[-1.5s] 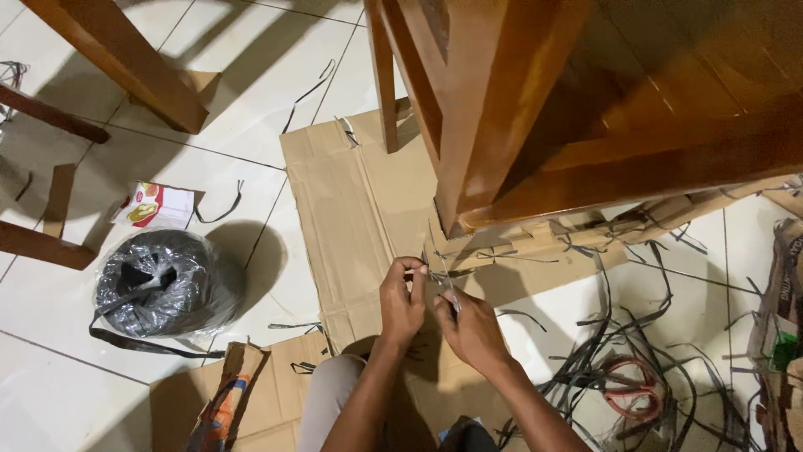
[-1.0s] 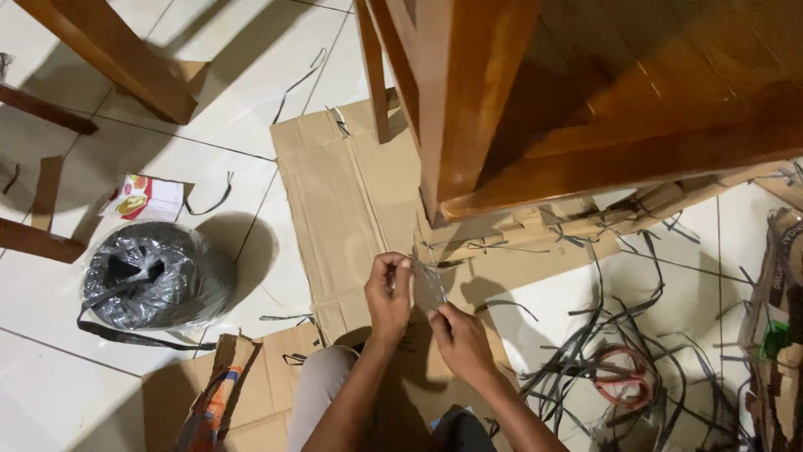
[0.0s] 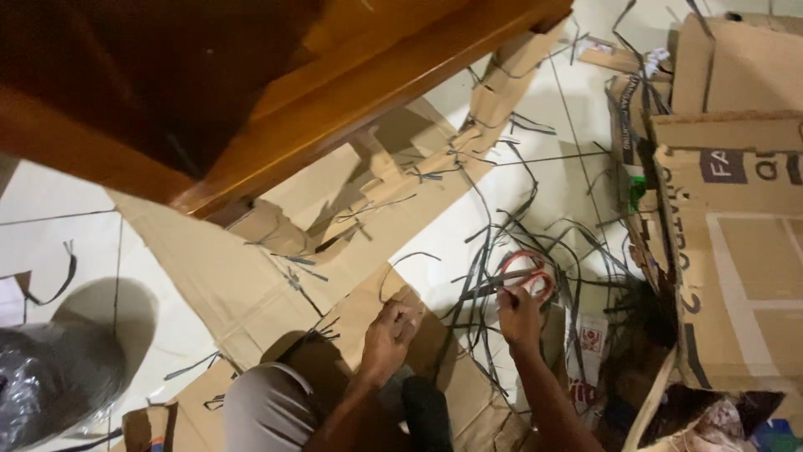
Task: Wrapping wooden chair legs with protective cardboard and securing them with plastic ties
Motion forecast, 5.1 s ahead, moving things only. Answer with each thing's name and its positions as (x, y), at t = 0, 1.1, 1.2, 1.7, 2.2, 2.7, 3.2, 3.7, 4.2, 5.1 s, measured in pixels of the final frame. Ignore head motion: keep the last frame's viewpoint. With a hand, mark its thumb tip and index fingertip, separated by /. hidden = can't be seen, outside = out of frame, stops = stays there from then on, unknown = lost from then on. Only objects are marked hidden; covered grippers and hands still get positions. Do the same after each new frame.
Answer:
thin gray plastic tie: hidden (480, 290) (462, 300) (426, 295) (375, 268) (354, 261) (366, 261) (393, 251) (392, 260) (359, 256)
left hand: (410, 323)/(410, 315) (456, 349)/(451, 333) (441, 333)/(450, 317) (409, 329)/(426, 338) (318, 298)/(309, 282) (311, 266)/(291, 230) (329, 257)/(311, 230) (334, 253)/(312, 222) (330, 264)/(315, 224) (283, 233)/(291, 215)
right hand: (501, 292)/(501, 290) (482, 275)/(476, 277) (470, 279)/(468, 281) (437, 268)/(433, 273) (359, 267)/(361, 272) (335, 261)/(337, 252) (345, 248)/(338, 256) (379, 252)/(382, 248) (395, 266)/(382, 267) (352, 236)/(346, 243)

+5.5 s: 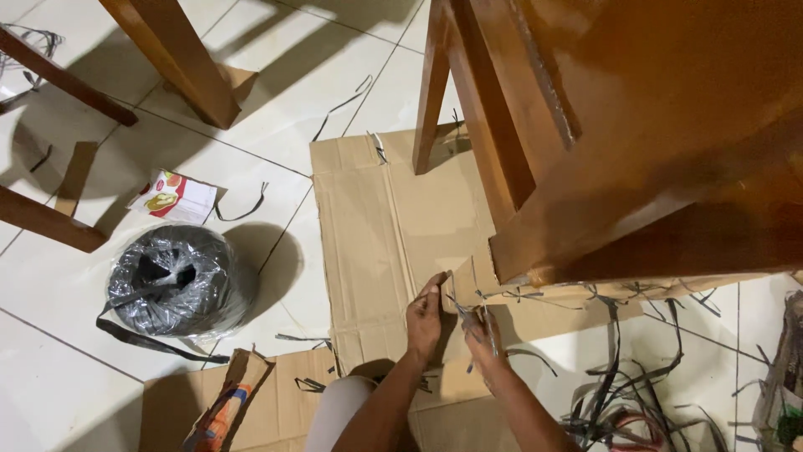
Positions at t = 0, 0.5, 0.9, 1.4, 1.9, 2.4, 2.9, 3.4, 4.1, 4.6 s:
thin gray plastic tie: (477, 321) (452, 323) (447, 325) (445, 329) (444, 319) (442, 319) (445, 323) (441, 316) stops
left hand: (434, 285)/(441, 274) (439, 309)/(440, 311) (444, 322)/(445, 324) (444, 326)/(442, 326) (445, 329)/(443, 329) (434, 316)/(433, 319) (437, 321)/(438, 323) (437, 314)/(438, 324) (441, 312)/(436, 309) (436, 315)/(429, 313)
right hand: (480, 310)/(474, 317) (457, 328)/(456, 328) (445, 335)/(442, 337) (438, 348)/(435, 346) (442, 319)/(444, 315) (448, 323)/(444, 324) (451, 336)/(446, 332) (449, 328)/(444, 317) (450, 319)/(449, 317) (448, 320)/(444, 316)

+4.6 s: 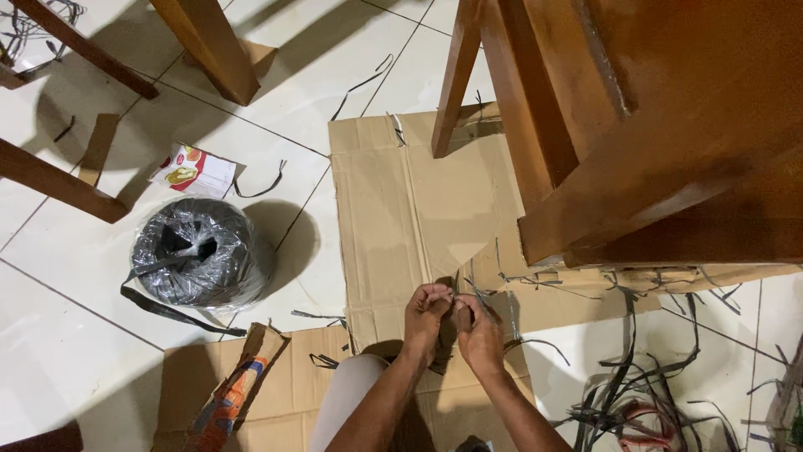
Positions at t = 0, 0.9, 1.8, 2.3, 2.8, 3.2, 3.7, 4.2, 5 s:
left hand: (449, 299)/(443, 296) (443, 285)/(442, 297) (459, 281)/(453, 278) (465, 289)/(464, 288) (457, 289)/(459, 293) (451, 284)/(452, 298) (455, 298)/(457, 310) (454, 286)/(452, 296) (455, 297)/(452, 307)
right hand: (462, 304)/(457, 301) (464, 304)/(461, 306) (471, 313)/(466, 301) (465, 308)/(463, 307) (469, 310)/(463, 307) (473, 314)/(465, 309) (476, 309)/(463, 310) (472, 320)/(465, 319) (468, 313)/(463, 300)

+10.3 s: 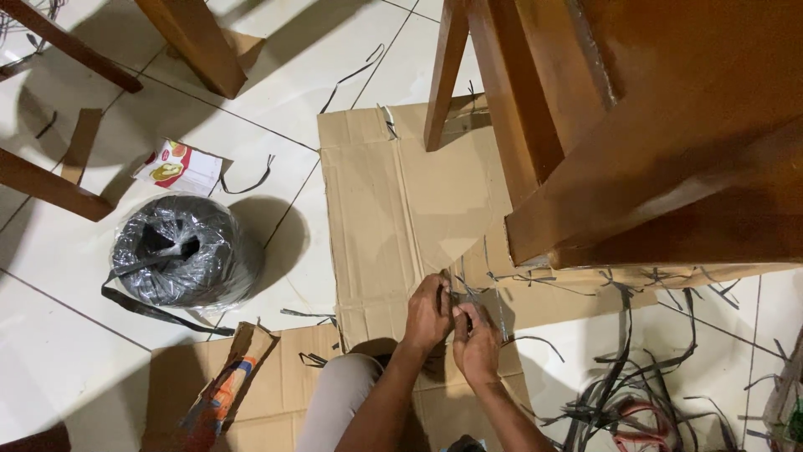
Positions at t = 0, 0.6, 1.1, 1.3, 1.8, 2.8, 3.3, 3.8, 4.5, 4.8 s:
varnished wooden chair: (634, 138) (634, 138) (634, 138) (634, 138) (634, 138) (634, 138) (634, 138) (681, 97) (692, 80) (700, 73)
thin gray plastic tie: (453, 298) (452, 296) (451, 296) (450, 303) (468, 290) (468, 290) (481, 310) (484, 311) hidden hidden
left hand: (444, 287)/(446, 289) (445, 287)/(450, 291) (448, 283)/(449, 287) (447, 283)/(450, 288) (432, 286)/(437, 286) (443, 339)/(442, 324) (440, 358)/(437, 322) (441, 341)/(445, 316) (572, 268)/(520, 202) (577, 264)/(528, 204)
right hand: (459, 311)/(456, 313) (454, 309)/(455, 318) (455, 312)/(452, 317) (452, 326)/(453, 339) (450, 358)/(450, 356) (450, 408)/(456, 413) (504, 347)/(503, 334) (485, 268)/(541, 239) (488, 260)/(488, 257) (503, 261)/(502, 265)

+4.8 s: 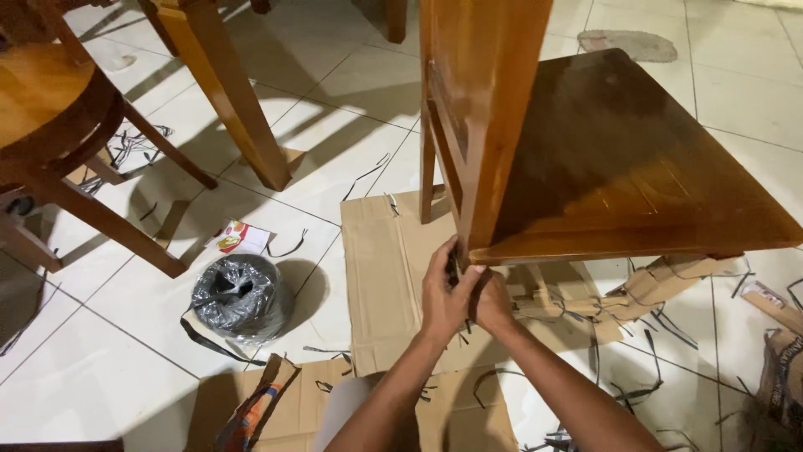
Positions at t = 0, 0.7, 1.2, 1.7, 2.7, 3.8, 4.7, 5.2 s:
varnished wooden chair: (558, 163) (598, 124) (596, 119) (581, 127) (565, 139) (543, 158) stops
large flat cardboard sheet: (420, 282) (479, 267) (463, 262) (462, 274) (493, 302) (510, 301) stops
left hand: (482, 265)/(458, 235) (461, 255)/(463, 229) (447, 160)/(434, 142) (459, 153)/(443, 148) (437, 237)/(429, 228) (474, 349)/(470, 323) outside outside
right hand: (457, 281)/(458, 285) (557, 261)/(561, 242) (546, 252)/(574, 250) (558, 270)/(565, 267) (606, 245)/(619, 260) (530, 340)/(522, 341) outside outside

